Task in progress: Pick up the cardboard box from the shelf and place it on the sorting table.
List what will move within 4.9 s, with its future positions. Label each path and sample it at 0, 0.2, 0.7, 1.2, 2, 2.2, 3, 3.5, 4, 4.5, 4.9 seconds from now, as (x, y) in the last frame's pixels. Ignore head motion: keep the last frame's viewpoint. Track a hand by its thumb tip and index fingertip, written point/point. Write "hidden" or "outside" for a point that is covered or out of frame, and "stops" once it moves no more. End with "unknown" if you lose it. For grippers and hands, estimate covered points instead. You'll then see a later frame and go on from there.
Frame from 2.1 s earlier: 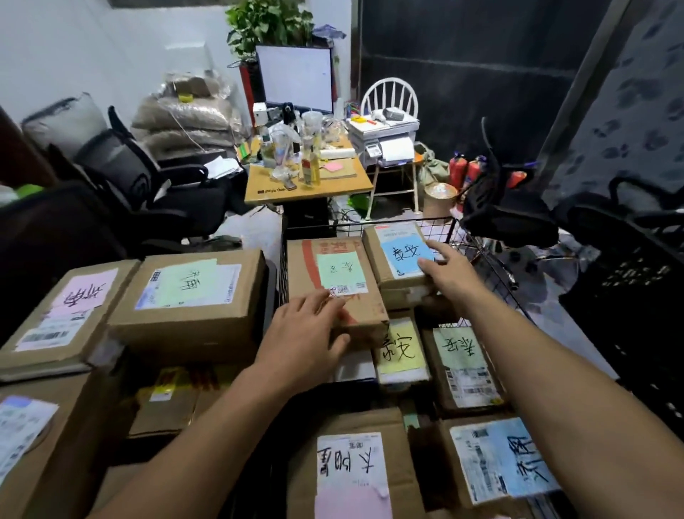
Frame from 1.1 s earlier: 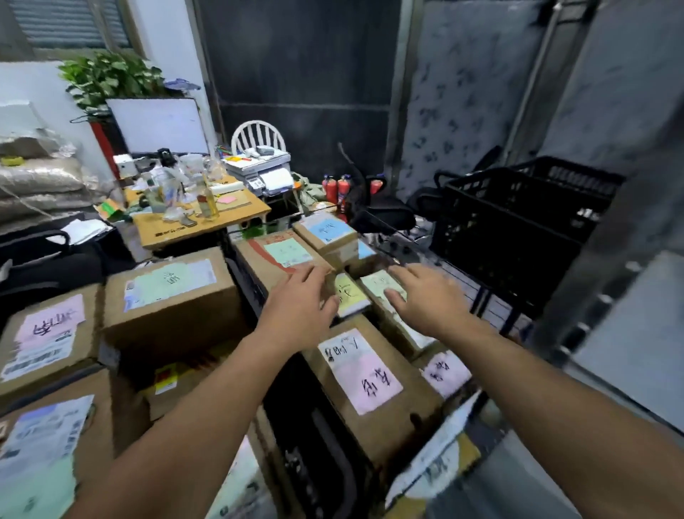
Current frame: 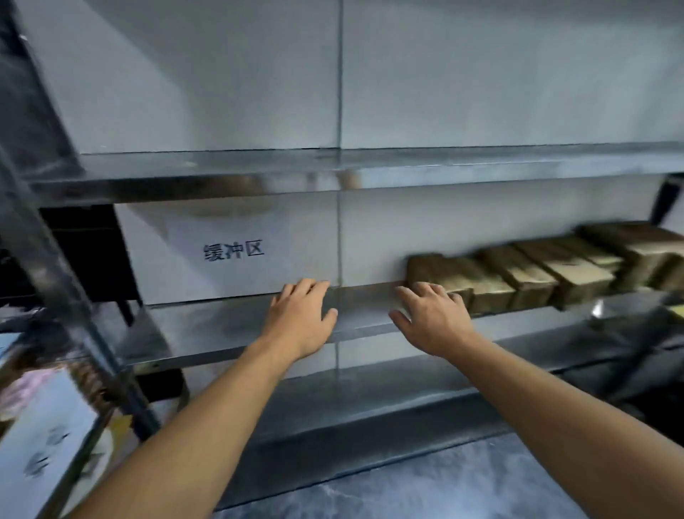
cardboard box with pale blue note on white label: (435, 275) (435, 275) (435, 275) (435, 275) (447, 266) (450, 257) (455, 272) (397, 286) (259, 328) (56, 391) outside
left hand: (333, 304)/(326, 278) (421, 304)/(412, 278) (475, 308)/(466, 286) (448, 286)/(443, 272) (447, 267)/(448, 252) (464, 259)/(443, 249) (460, 288)/(446, 278) (416, 309)/(393, 292) (279, 377)/(247, 348) outside outside
right hand: (389, 309)/(396, 289) (475, 315)/(480, 299) (508, 315)/(510, 301) (473, 281)/(472, 275) (474, 261)/(472, 252) (486, 259)/(480, 247) (501, 278)/(489, 266) (444, 283)/(437, 270) (291, 344)/(293, 306) (94, 406)/(105, 353) outside

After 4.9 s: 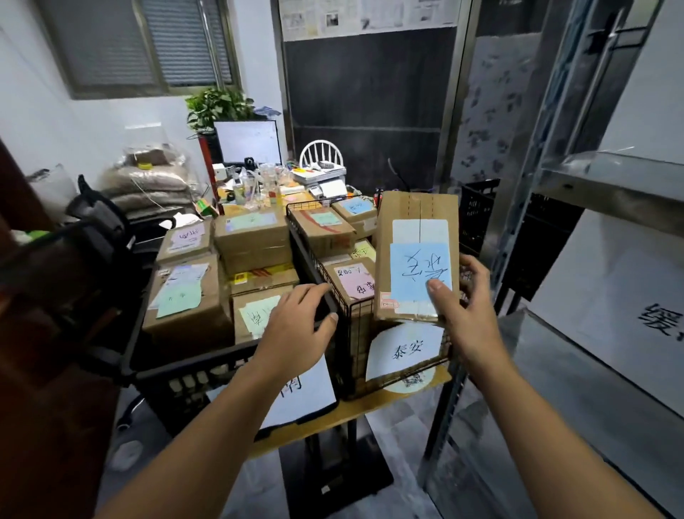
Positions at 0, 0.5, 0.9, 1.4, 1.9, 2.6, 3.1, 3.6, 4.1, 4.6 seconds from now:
cardboard box with pale blue note on white label: (418, 257) (396, 210) (394, 223) (398, 233) (396, 229) (391, 221) (383, 236) stops
left hand: (332, 312)/(327, 282) (350, 254)/(342, 234) (340, 263)/(333, 249) (338, 257)/(332, 245) (336, 252)/(328, 241) (335, 252)/(329, 245) (334, 251)/(329, 243) (337, 251)/(331, 242) (343, 247)/(343, 229) (408, 289)/(420, 268)
right hand: (432, 279)/(456, 252) (412, 218)/(421, 202) (400, 222)/(409, 206) (396, 221)/(395, 210) (392, 198)/(403, 188) (406, 209)/(415, 186) (395, 221)/(399, 218) (369, 230)/(376, 224) (380, 236)/(385, 228) (459, 317)/(479, 310)

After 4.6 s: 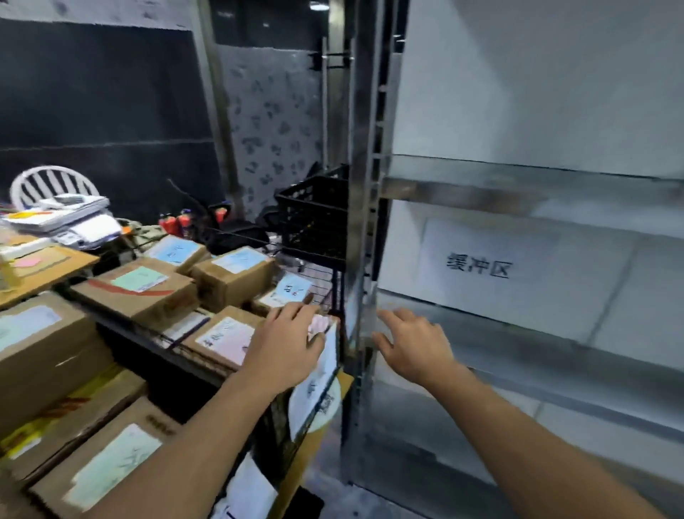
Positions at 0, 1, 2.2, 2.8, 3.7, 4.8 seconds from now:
left hand: (322, 329)/(318, 300) outside outside outside outside outside
right hand: (374, 331)/(380, 314) outside outside outside outside outside

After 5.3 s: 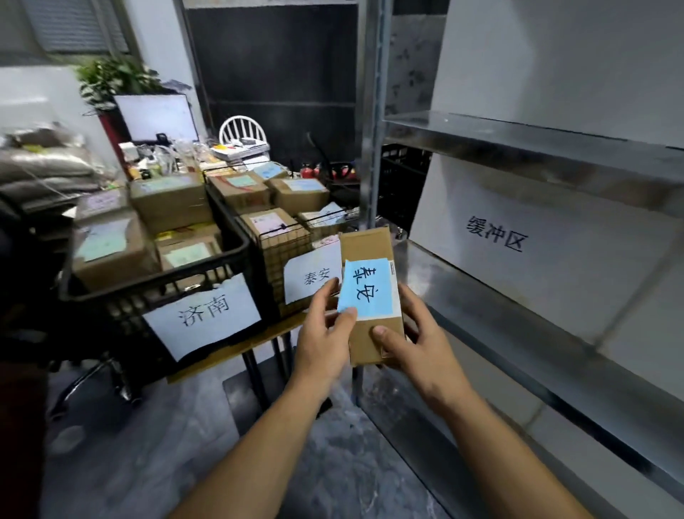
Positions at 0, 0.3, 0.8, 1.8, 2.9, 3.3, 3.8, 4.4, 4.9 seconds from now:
taped cardboard box with bright blue note and red print: (370, 295) (322, 283) (264, 224) (267, 192) (322, 213) stops
left hand: (355, 306)/(340, 279) (293, 284)/(281, 260) (240, 227)/(226, 205) (224, 186)/(217, 178) (268, 192)/(264, 181) (268, 199)/(262, 184) (280, 212)/(279, 196) (376, 292)/(385, 269) outside
right hand: (375, 330)/(392, 280) (331, 312)/(339, 261) (279, 241)/(282, 208) (285, 194)/(268, 179) (316, 211)/(319, 200) (317, 201)/(323, 192) (322, 213)/(329, 202) (431, 322)/(454, 318) outside

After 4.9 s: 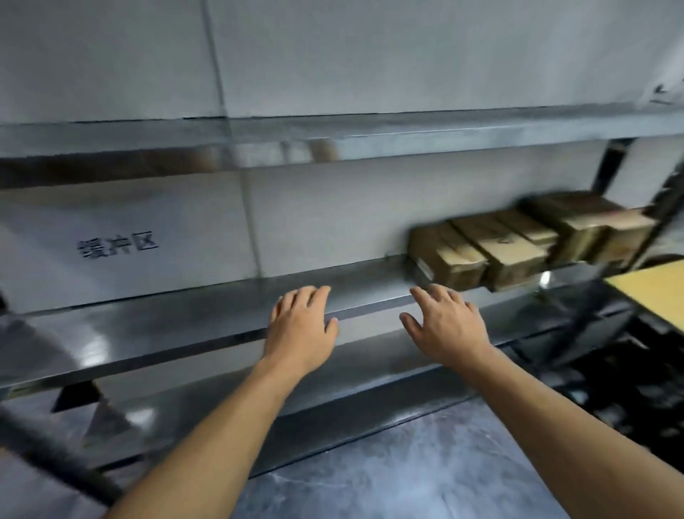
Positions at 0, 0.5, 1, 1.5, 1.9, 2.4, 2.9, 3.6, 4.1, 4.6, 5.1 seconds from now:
taped cardboard box with green note: (447, 257) (447, 257) (447, 257) (442, 252) (448, 232) (441, 251) (397, 268) (131, 476) outside outside outside
left hand: (333, 313)/(325, 282) (467, 286)/(456, 261) (451, 254)/(443, 242) (445, 257)/(439, 244) (447, 237)/(439, 218) (462, 261)/(433, 239) (408, 288)/(376, 273) outside outside unknown
right hand: (400, 312)/(412, 288) (510, 287)/(516, 267) (471, 250)/(472, 240) (463, 250)/(463, 249) (474, 228)/(471, 223) (485, 243)/(466, 240) (424, 270)/(411, 253) (191, 427)/(165, 407) outside outside outside

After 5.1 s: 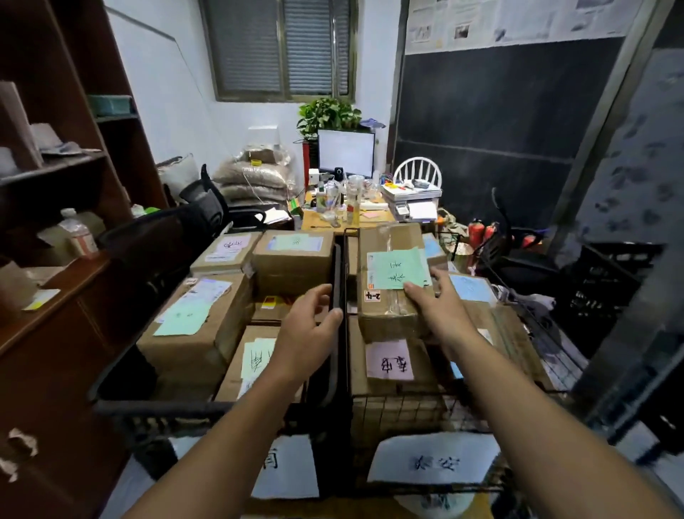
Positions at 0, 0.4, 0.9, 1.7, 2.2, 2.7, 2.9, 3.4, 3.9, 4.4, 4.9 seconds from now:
cardboard box with pale blue note on white label: (470, 291) (470, 291) (470, 291) (470, 291) (470, 291) (470, 291) (470, 291) (470, 291) (470, 291) (463, 284) (445, 288)
taped cardboard box with green note: (393, 280) (388, 266) (403, 287) (398, 286) (397, 283) (389, 279) (387, 282) (395, 277) (387, 278) (398, 275) (395, 249)
left hand: (338, 306)/(331, 281) (333, 286)/(327, 267) (342, 283)/(335, 266) (334, 277)/(327, 260) (367, 279)/(361, 251) (391, 304)/(403, 275) (384, 301)/(396, 280) (366, 269)/(359, 245) (357, 271)/(352, 251) (385, 306)/(396, 256) (385, 273)/(383, 236)
right hand: (407, 281)/(422, 266) (406, 263)/(415, 251) (420, 271)/(415, 254) (416, 262)/(404, 256) (410, 269)/(398, 255) (401, 287)/(427, 240) (403, 292)/(430, 242) (429, 270)/(447, 242) (422, 267)/(433, 246) (457, 280)/(464, 252) (447, 304)/(443, 264)

